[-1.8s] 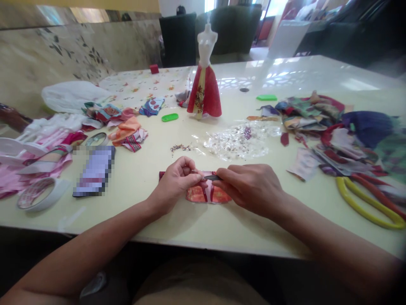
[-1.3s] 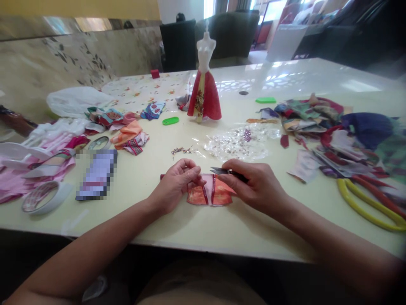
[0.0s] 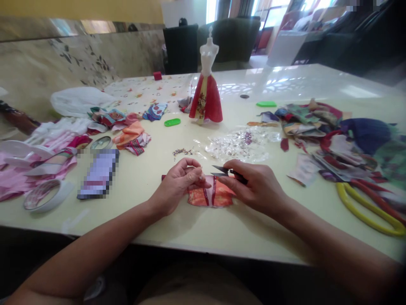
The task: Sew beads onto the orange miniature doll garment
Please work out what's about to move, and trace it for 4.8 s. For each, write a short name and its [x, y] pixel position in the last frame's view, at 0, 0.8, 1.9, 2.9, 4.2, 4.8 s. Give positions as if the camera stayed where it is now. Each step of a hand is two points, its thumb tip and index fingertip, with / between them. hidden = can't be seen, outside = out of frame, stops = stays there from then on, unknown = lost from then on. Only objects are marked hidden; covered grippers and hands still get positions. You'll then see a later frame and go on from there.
small black thread snips: [226, 172] [224, 174] [216, 179] stops
right hand: [220, 178]/[224, 176] [219, 181]/[223, 178] [217, 184]/[225, 183] [216, 184]/[227, 184] [215, 183]/[223, 184] [213, 181]/[223, 183]

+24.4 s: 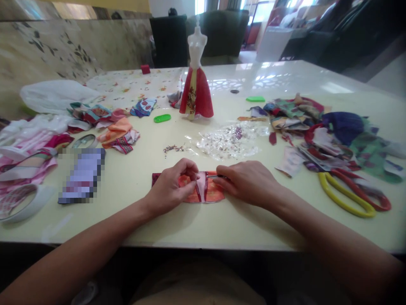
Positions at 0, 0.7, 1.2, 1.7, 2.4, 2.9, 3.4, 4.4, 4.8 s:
small black thread snips: [216, 176] [215, 177] [215, 177] [219, 176] [224, 176] [225, 162] [220, 167] [212, 168] [213, 167]
left hand: [194, 182]/[197, 175] [199, 184]/[203, 179] [203, 186]/[210, 183] [203, 188]/[213, 186] [201, 186]/[205, 183] [198, 171]/[200, 163] [186, 167]/[191, 163] [194, 168]/[200, 166] [194, 167]/[200, 165]
right hand: [215, 179]/[227, 181] [214, 179]/[226, 180] [214, 179]/[223, 181] [220, 179]/[230, 180] [225, 177]/[235, 179] [221, 167]/[227, 168] [215, 173]/[221, 174] stops

